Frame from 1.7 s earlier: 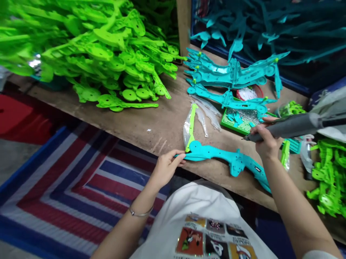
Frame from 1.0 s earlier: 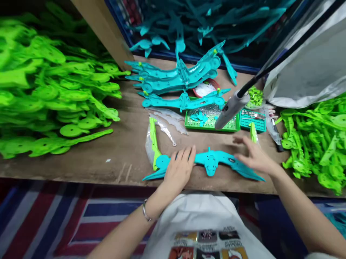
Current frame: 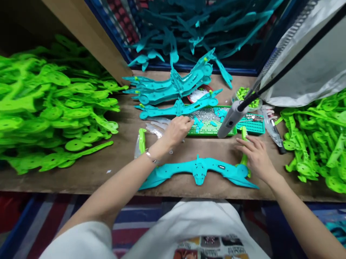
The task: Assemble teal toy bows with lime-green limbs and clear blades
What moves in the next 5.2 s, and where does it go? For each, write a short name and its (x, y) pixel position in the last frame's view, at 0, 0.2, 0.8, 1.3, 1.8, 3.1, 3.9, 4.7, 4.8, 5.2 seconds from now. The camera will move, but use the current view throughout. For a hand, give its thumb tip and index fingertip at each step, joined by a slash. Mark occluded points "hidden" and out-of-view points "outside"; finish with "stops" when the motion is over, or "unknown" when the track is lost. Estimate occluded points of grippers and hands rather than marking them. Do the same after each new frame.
teal toy bow with lime-green limbs and clear blades: (200, 169) (206, 166) (208, 169) (195, 169) stops
gray hanging electric screwdriver: (231, 119) (231, 119) (231, 119) (231, 119) (231, 119) (229, 108) (224, 139) (221, 120) (220, 118) (219, 111)
left hand: (190, 127)/(193, 128) (199, 163)/(207, 158) (205, 169)/(211, 168) (218, 174)/(222, 173) (220, 178)/(222, 174) (217, 182)/(221, 170) (219, 184)/(223, 171) (220, 182)/(223, 172) stops
right hand: (248, 155)/(235, 148) (248, 153)/(238, 150) (250, 166)/(244, 157) (231, 183)/(230, 170) (226, 186)/(226, 169) (216, 113)/(222, 112) (216, 141)/(221, 134) unknown

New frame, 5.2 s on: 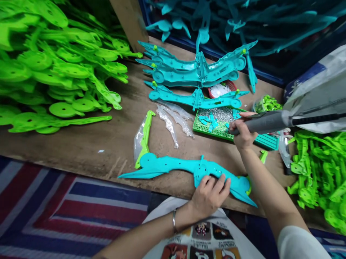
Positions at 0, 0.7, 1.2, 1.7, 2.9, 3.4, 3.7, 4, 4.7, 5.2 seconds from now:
gray hanging electric screwdriver: (263, 122) (284, 154) (271, 171) (260, 165) (325, 198) (318, 207) (291, 194) (270, 185) (270, 126) (268, 124)
left hand: (224, 190)/(230, 181) (229, 193)/(230, 181) (228, 192)/(231, 181) (227, 190)/(230, 183) (228, 191)/(228, 179) (229, 192)/(228, 180) (228, 191)/(228, 180) (228, 191)/(227, 182) (209, 185)/(209, 174) (205, 185)/(198, 164)
right hand: (238, 119)/(239, 119) (243, 150)/(249, 142) (232, 168)/(235, 169) (223, 169)/(226, 159) (279, 184)/(287, 176) (267, 188)/(270, 188) (248, 183)/(255, 179) (233, 191)/(236, 182) (246, 124)/(250, 124) (244, 123)/(248, 123)

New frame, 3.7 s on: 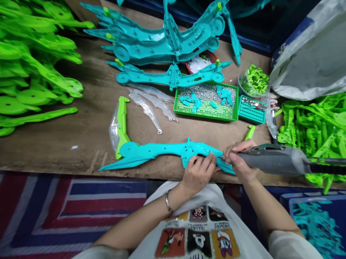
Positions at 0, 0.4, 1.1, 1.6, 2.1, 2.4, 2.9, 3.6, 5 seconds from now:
teal toy bow with lime-green limbs and clear blades: (189, 151) (189, 151) (191, 147) (191, 151) (197, 151) stops
gray hanging electric screwdriver: (271, 160) (249, 155) (253, 95) (251, 94) (249, 93) (249, 93) (249, 132) (237, 134) hidden
left hand: (217, 167)/(216, 157) (217, 168)/(215, 159) (196, 164)/(194, 154) (193, 165)/(182, 146) (201, 165)/(190, 143) stops
right hand: (230, 155)/(237, 150) (215, 165)/(217, 156) (226, 97)/(231, 96) (225, 96)/(229, 96) (223, 96)/(229, 96) (223, 96)/(228, 93) (208, 136)/(212, 124) (199, 139)/(203, 128) unknown

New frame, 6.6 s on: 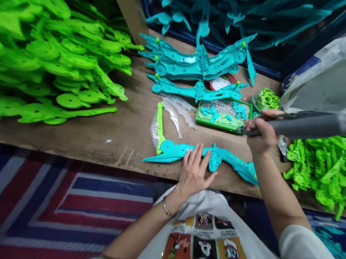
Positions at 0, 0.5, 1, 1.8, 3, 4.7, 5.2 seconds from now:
teal toy bow with lime-green limbs and clear blades: (215, 157) (214, 158) (214, 158) (215, 158) (204, 153) (215, 154) (203, 154)
gray hanging electric screwdriver: (295, 126) (268, 170) (266, 159) (256, 108) (225, 136) (257, 118) (213, 132)
left hand: (216, 173)/(211, 152) (215, 171)/(211, 152) (216, 172)/(211, 152) (217, 174)/(212, 153) (214, 177)/(220, 168) (214, 176)/(220, 165) (214, 178)/(219, 172)
right hand: (259, 121)/(264, 116) (229, 167)/(234, 160) (227, 160)/(228, 148) (231, 108)/(234, 106) (194, 144)/(197, 140) (228, 116)/(231, 111) unknown

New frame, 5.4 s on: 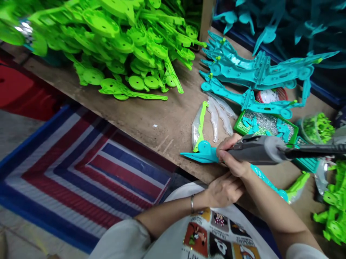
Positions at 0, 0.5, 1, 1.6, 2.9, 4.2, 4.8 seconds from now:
teal toy bow with lime-green limbs and clear blades: (232, 161) (245, 166) (245, 167) (232, 159) (251, 174) (246, 182) (249, 182)
gray hanging electric screwdriver: (256, 150) (322, 134) (310, 132) (286, 146) (334, 159) (313, 146) (313, 146)
left hand: (241, 191)/(245, 186) (240, 187)/(251, 179) (239, 187)/(251, 179) (242, 190)/(249, 184) (213, 170)/(211, 157) (171, 154)/(191, 141) (184, 148)/(193, 139)
right hand: (217, 154)/(221, 150) (291, 122)/(293, 123) (279, 123)/(285, 121) (238, 141)/(242, 132) (309, 160)/(322, 153) (200, 147)/(204, 155) (200, 150)/(205, 156)

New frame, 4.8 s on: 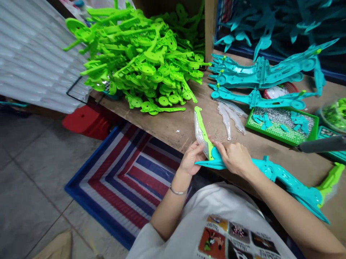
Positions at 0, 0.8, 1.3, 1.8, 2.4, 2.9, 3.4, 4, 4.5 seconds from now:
teal toy bow with lime-green limbs and clear blades: (265, 169) (255, 167) (259, 160) (247, 156) (254, 160) (251, 157) (261, 159) stops
left hand: (202, 142)/(209, 136) (214, 157)/(214, 153) (212, 151)/(210, 149) (221, 160)/(217, 165) (307, 200)/(295, 196) (307, 200)/(295, 195) (251, 163)/(253, 146) (249, 161)/(258, 150) (248, 168)/(254, 164)
right hand: (215, 143)/(221, 152) (207, 128)/(210, 131) (199, 135)/(200, 133) (327, 198)/(306, 176) (318, 207)/(307, 190) (315, 199)/(307, 185) (336, 170)/(323, 164) (335, 99)/(327, 97) (272, 95)/(275, 92)

